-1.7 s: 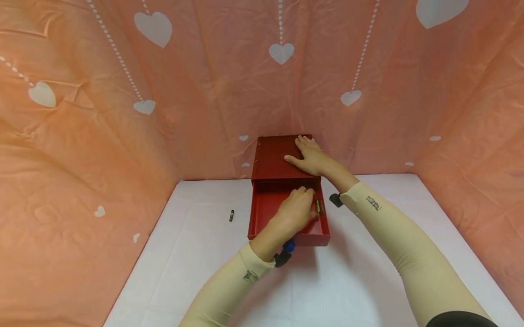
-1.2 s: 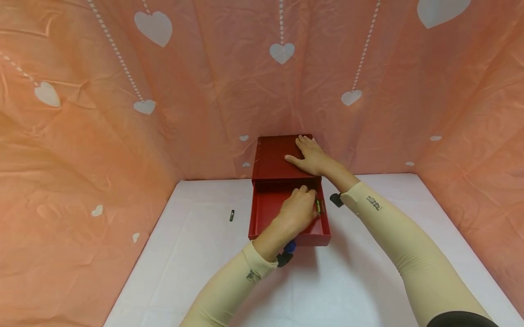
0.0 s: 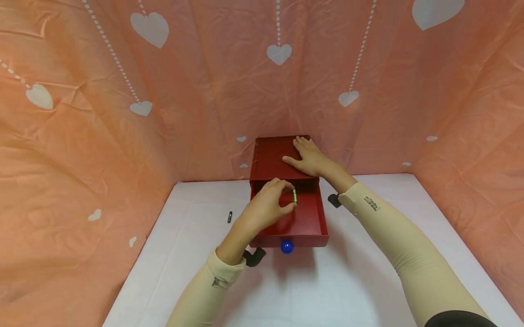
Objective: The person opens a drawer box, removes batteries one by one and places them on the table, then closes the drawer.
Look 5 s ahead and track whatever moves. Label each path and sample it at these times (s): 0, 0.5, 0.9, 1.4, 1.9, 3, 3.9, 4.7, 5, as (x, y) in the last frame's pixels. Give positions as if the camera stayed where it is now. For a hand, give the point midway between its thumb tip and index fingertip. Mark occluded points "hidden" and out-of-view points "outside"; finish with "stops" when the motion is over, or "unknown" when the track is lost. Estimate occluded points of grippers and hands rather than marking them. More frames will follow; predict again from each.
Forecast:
thin green battery: (295, 195) (276, 190) (261, 186) (245, 187) (232, 188) (226, 201) (225, 212) (227, 215) (227, 216)
left hand: (292, 199) (272, 193) (257, 189) (242, 188) (227, 190) (222, 202) (222, 214) stops

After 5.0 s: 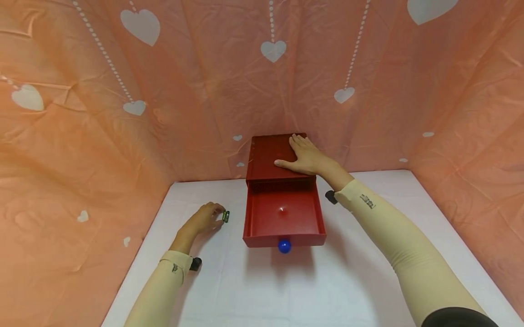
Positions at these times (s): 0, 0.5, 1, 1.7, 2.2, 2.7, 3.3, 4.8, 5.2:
left hand: (220, 217) (220, 217) (220, 217) (221, 209) (224, 206) (238, 215) (256, 235) (282, 257) (284, 252)

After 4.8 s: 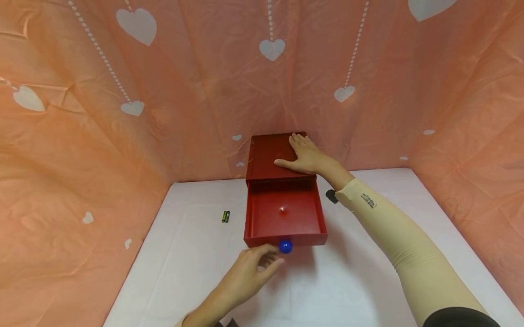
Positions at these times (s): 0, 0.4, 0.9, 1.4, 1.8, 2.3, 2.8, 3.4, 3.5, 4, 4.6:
red drawer with blue knob: (285, 214) (285, 214) (285, 214) (284, 210) (284, 205) (283, 199) (283, 196) (283, 191) (283, 190) (282, 187) (281, 184)
left hand: (282, 259) (284, 254) (284, 253) (282, 246) (281, 238) (281, 229) (281, 223) (280, 212) (280, 210) (280, 202) (280, 195)

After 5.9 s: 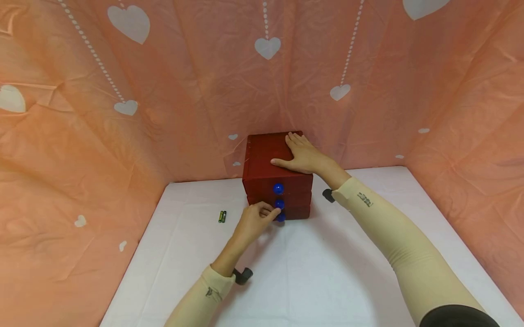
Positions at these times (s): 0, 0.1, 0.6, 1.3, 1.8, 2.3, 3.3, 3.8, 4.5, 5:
left hand: (275, 212) (275, 213) (278, 212) (280, 211) (279, 209) (280, 209) (281, 209) (281, 214) (281, 222) (280, 226)

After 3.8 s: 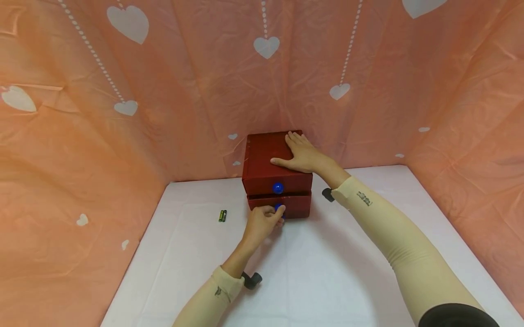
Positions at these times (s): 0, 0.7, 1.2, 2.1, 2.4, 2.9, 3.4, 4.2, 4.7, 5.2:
red drawer with blue knob: (278, 203) (279, 206) (279, 208) (280, 212) (279, 214) (281, 217) (281, 220) (281, 224) (281, 227) (281, 228)
left hand: (281, 213) (280, 221) (280, 226) (280, 234) (279, 237) (280, 246) (280, 252) (281, 261) (281, 267) (281, 270)

